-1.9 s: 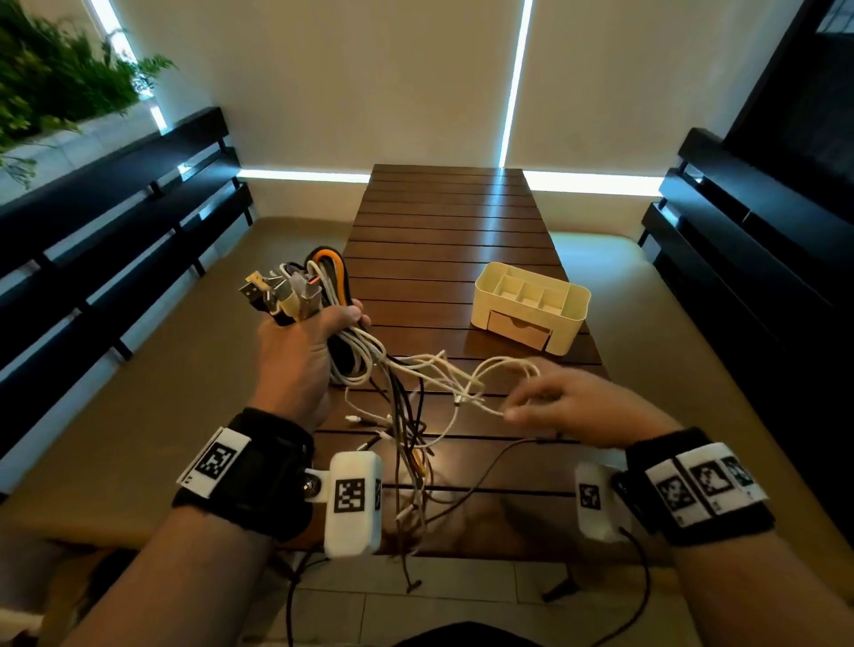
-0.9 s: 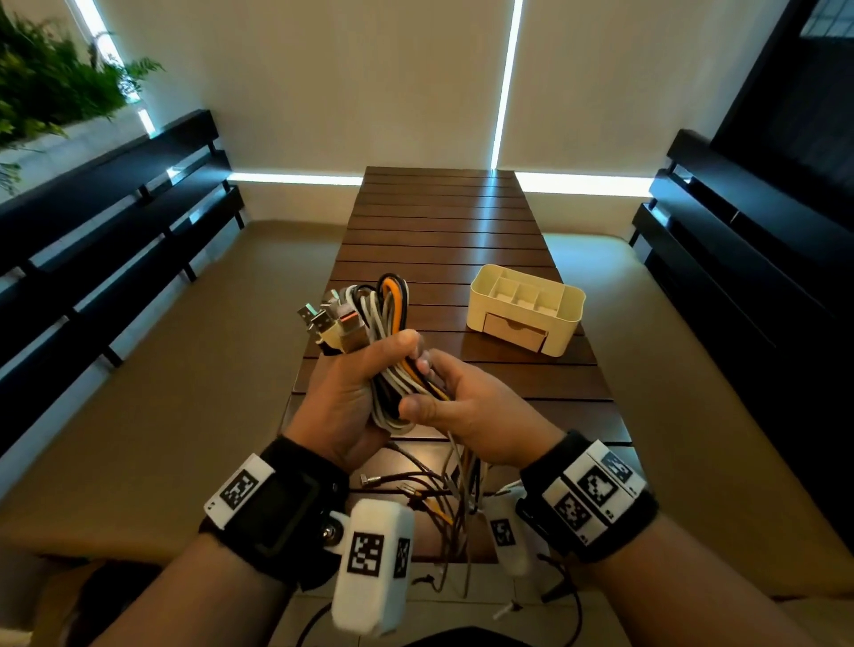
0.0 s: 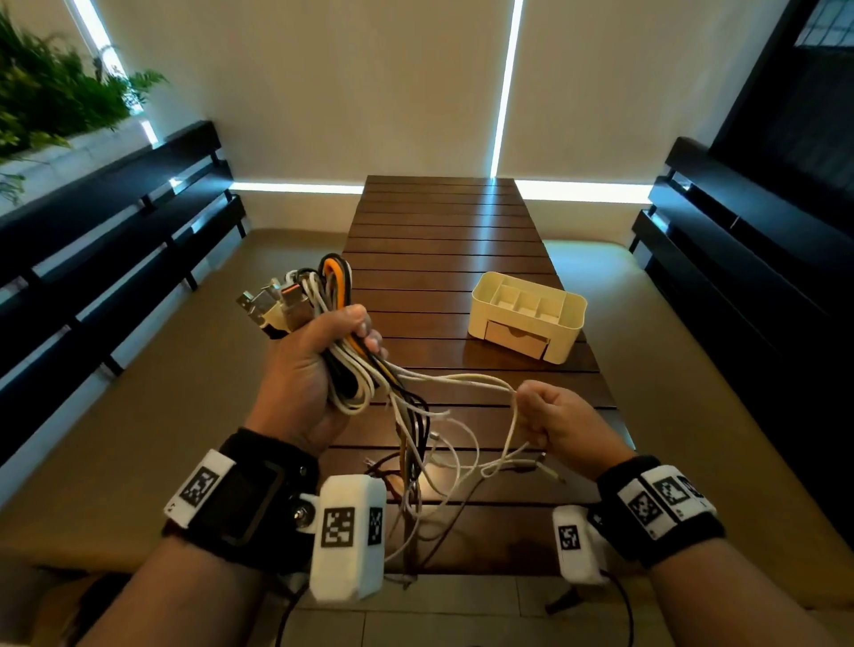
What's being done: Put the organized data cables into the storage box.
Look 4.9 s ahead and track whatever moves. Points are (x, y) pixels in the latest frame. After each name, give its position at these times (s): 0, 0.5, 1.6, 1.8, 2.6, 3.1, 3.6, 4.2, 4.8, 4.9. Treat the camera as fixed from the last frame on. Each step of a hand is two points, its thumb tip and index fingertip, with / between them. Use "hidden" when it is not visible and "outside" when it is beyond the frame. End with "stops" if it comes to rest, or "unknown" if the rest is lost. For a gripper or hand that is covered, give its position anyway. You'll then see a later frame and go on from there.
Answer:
bundle of white, black and orange data cables: (340, 336) (356, 350) (334, 309) (332, 310) (391, 347) (322, 420) (391, 457) (425, 442) stops
left hand: (361, 312)/(354, 327) (375, 325)/(369, 341) (358, 284)/(357, 289) (355, 287)/(354, 290) (425, 325)/(422, 301) (338, 390)/(364, 376) (408, 435)/(442, 417) (445, 423)/(467, 413) (437, 418)/(464, 408) (442, 424)/(464, 413)
right hand: (512, 393)/(520, 418) (511, 407)/(511, 382) (471, 403)/(476, 439) (487, 393)/(505, 419) (418, 441)/(424, 431) (471, 464)/(475, 445) (455, 405)/(454, 407) (456, 397)/(480, 410) (455, 400)/(447, 410) (452, 405)/(451, 415)

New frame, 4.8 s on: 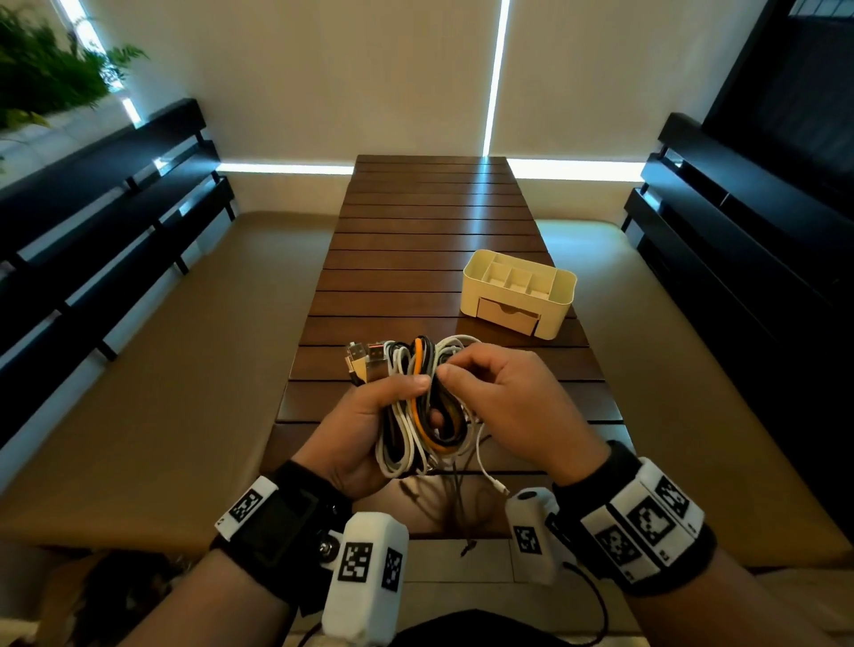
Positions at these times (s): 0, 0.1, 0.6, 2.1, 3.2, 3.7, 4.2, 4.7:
bundle of white, black and orange data cables: (418, 403) (421, 407) (422, 406) (404, 396) (424, 400) (427, 392) (408, 366) (403, 354)
left hand: (426, 383)/(453, 376) (432, 389)/(453, 381) (439, 396)/(455, 386) (422, 378)/(431, 361) (445, 385)/(437, 356) (454, 385)/(450, 358) (441, 367)/(440, 318) (428, 344)/(429, 321)
right hand: (444, 366)/(436, 377) (441, 371)/(441, 381) (446, 372)/(443, 383) (435, 402)/(439, 330) (440, 395)/(438, 391) (480, 350)/(488, 309) (453, 370)/(445, 350) (468, 355)/(471, 326)

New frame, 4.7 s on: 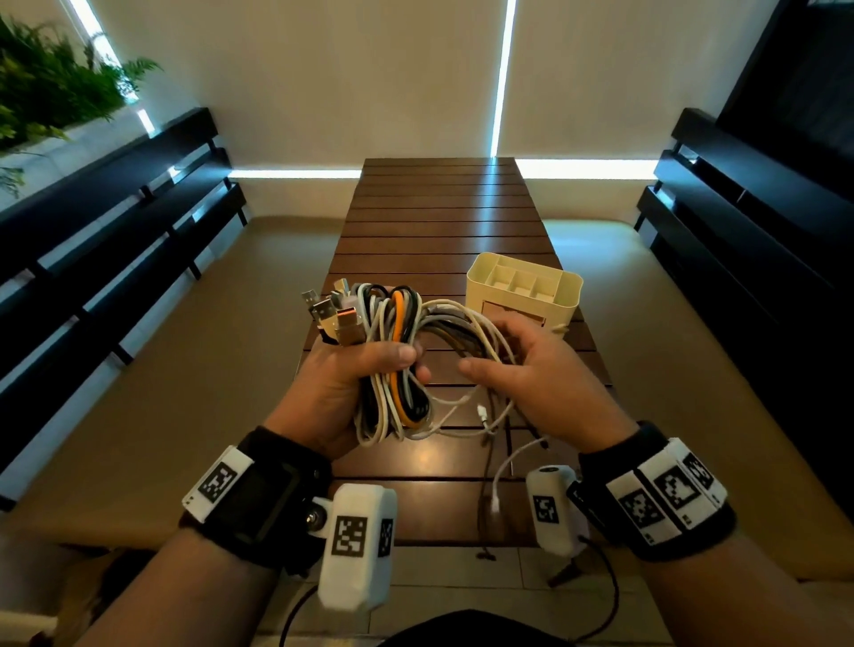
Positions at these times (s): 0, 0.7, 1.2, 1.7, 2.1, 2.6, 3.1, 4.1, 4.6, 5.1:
bundle of white, black and orange data cables: (394, 363) (380, 377) (403, 386) (408, 394) (409, 384) (378, 360) (373, 360) (381, 375) (372, 366) (359, 363)
left hand: (414, 354)/(419, 329) (400, 363)/(413, 348) (424, 379)/(429, 344) (428, 389)/(438, 359) (430, 370)/(429, 349) (398, 350)/(407, 334) (393, 347)/(401, 332) (412, 379)/(425, 349) (395, 362)/(406, 343) (378, 360)/(391, 335)
right hand: (460, 363)/(465, 333) (435, 373)/(420, 383) (439, 369)/(423, 374) (430, 380)/(425, 397) (427, 386)/(434, 393) (468, 366)/(475, 369) (499, 365)/(494, 321) (439, 359)/(454, 265) (432, 387)/(422, 365) (451, 396)/(445, 335)

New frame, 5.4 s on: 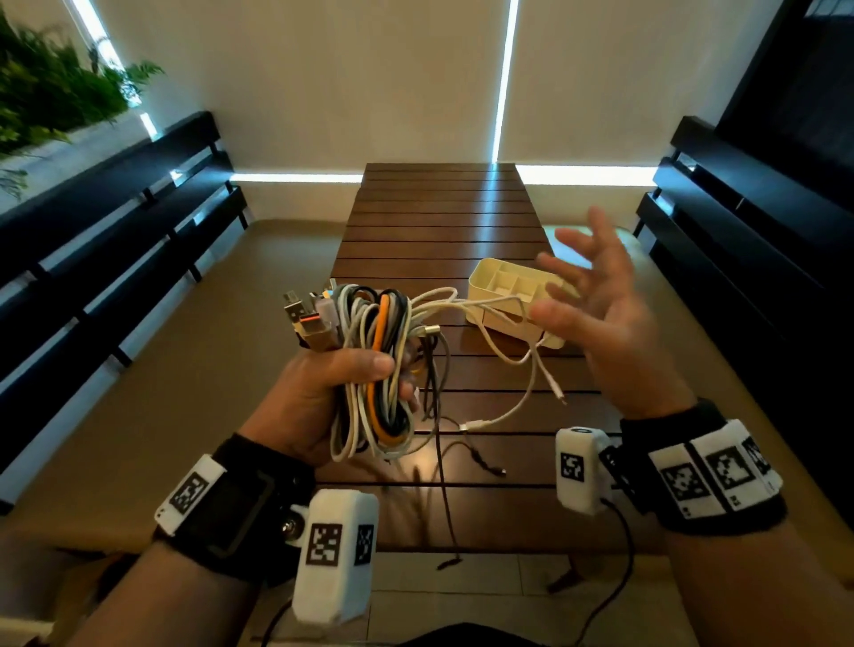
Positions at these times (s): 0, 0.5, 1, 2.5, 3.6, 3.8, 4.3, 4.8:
bundle of white, black and orange data cables: (374, 370) (376, 366) (399, 390) (408, 384) (403, 376) (396, 386) (413, 394) (403, 387)
left hand: (402, 371)/(409, 352) (405, 361)/(414, 356) (410, 388)/(424, 365) (421, 386)/(416, 313) (420, 375)/(420, 323) (414, 380)/(423, 327) (438, 402)/(422, 306) (416, 377)/(409, 326)
right hand: (533, 308)/(581, 212) (434, 358)/(422, 320) (451, 319)/(413, 335) (440, 327)/(440, 287) (442, 357)/(429, 349) (432, 366)/(422, 362) (438, 362)/(430, 367) (438, 371)/(421, 360)

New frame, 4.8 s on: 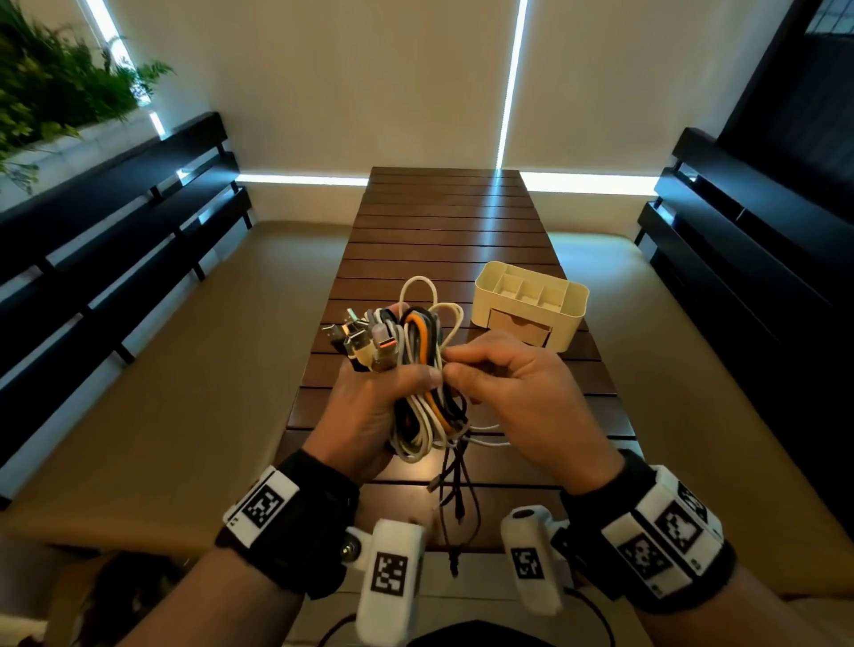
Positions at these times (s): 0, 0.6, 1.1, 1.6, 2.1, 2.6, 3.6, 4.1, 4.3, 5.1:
bundle of white, black and orange data cables: (420, 380) (413, 372) (408, 363) (396, 345) (400, 331) (408, 349) (412, 351) (421, 354) (421, 362) (429, 374)
left hand: (433, 370)/(425, 321) (438, 362)/(425, 307) (434, 347)/(436, 336) (415, 340)/(421, 330) (418, 319)/(421, 307) (429, 344)/(436, 318) (420, 334)/(435, 325) (427, 341)/(440, 331) (428, 350)/(436, 333) (435, 365)/(451, 346)
right hand: (455, 364)/(439, 353) (444, 399)/(421, 392) (443, 398)/(421, 372) (446, 385)/(432, 354) (465, 350)/(438, 373) (473, 336)/(504, 340) (478, 336)/(468, 321) (481, 341)/(474, 337) (482, 346)/(481, 332) (496, 338)/(517, 315)

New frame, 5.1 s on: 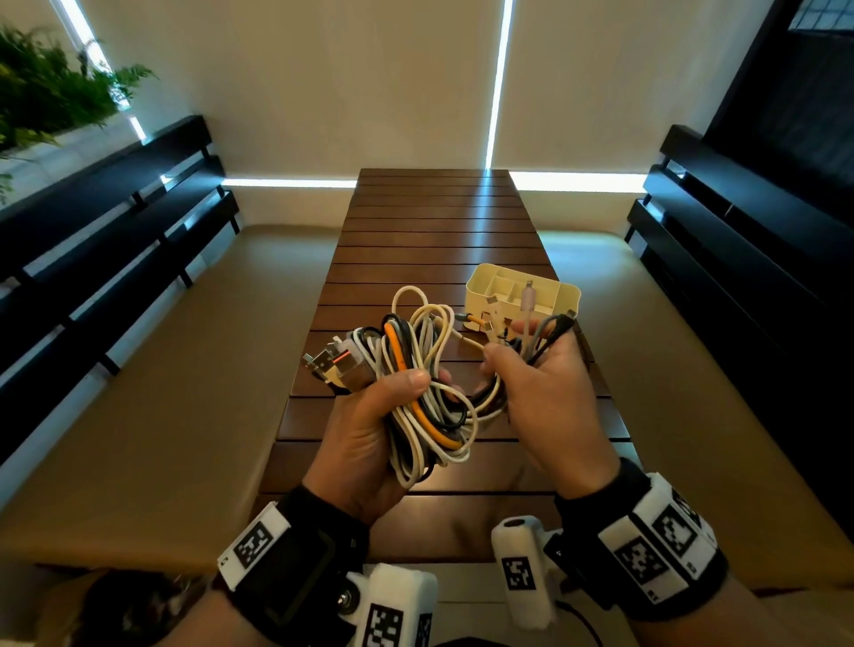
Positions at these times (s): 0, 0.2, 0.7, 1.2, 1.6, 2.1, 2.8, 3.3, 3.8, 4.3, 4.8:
bundle of white, black and orange data cables: (418, 390) (423, 386) (415, 377) (416, 384) (416, 390) (416, 391) (402, 379) (398, 378) (424, 395) (405, 387) (373, 367)
left hand: (424, 381)/(439, 362) (432, 373)/(445, 367) (422, 365)/(438, 359) (413, 376)/(432, 345) (429, 382)/(438, 345) (425, 381)/(442, 348) (415, 361)/(435, 333) (407, 361)/(426, 336) (444, 383)/(452, 352) (414, 388)/(439, 352) (378, 354)/(413, 332)
right hand: (487, 349)/(508, 325) (485, 341)/(485, 325) (507, 343)/(470, 326) (476, 334)/(461, 328) (464, 334)/(437, 340) (446, 347)/(423, 355) (443, 363)/(442, 336) (439, 367)/(426, 360) (448, 379)/(478, 388) (486, 328)/(484, 280) (453, 358)/(436, 353)

